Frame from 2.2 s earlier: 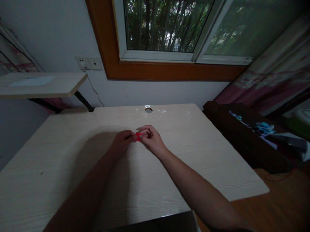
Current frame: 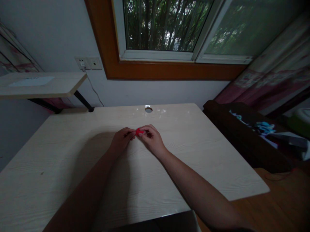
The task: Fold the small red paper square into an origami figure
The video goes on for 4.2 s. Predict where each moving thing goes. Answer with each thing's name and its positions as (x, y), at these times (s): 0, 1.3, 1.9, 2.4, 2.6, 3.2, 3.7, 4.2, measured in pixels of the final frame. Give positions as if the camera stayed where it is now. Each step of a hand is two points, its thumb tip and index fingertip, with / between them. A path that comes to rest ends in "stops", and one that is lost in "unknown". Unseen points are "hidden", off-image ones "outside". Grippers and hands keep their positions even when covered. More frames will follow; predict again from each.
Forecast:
right hand: (140, 134)/(139, 132) (141, 134)/(143, 128) (141, 134)/(143, 128) (144, 130)/(148, 127) (143, 131)/(148, 127) (141, 134)/(142, 130) (141, 136)/(142, 130) (139, 136)/(139, 131)

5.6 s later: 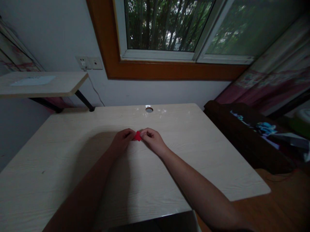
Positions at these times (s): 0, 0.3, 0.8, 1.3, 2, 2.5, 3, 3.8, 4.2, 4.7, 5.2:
left hand: (136, 134)/(136, 137) (135, 134)/(136, 133) (137, 135)/(136, 132) (138, 137)/(138, 135) (138, 138)/(137, 137) (136, 135)/(134, 134) (133, 131)/(133, 131) (137, 137)/(136, 134) stops

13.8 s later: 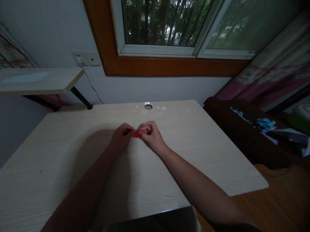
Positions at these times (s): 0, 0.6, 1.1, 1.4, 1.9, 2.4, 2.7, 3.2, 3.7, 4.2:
left hand: (134, 131)/(134, 133) (136, 133)/(135, 135) (137, 134)/(135, 137) (135, 132)/(133, 134) (134, 131)/(132, 134) (136, 137)/(133, 140) (136, 136)/(133, 140) (136, 135)/(134, 140) (136, 134)/(135, 136) (135, 133)/(133, 137)

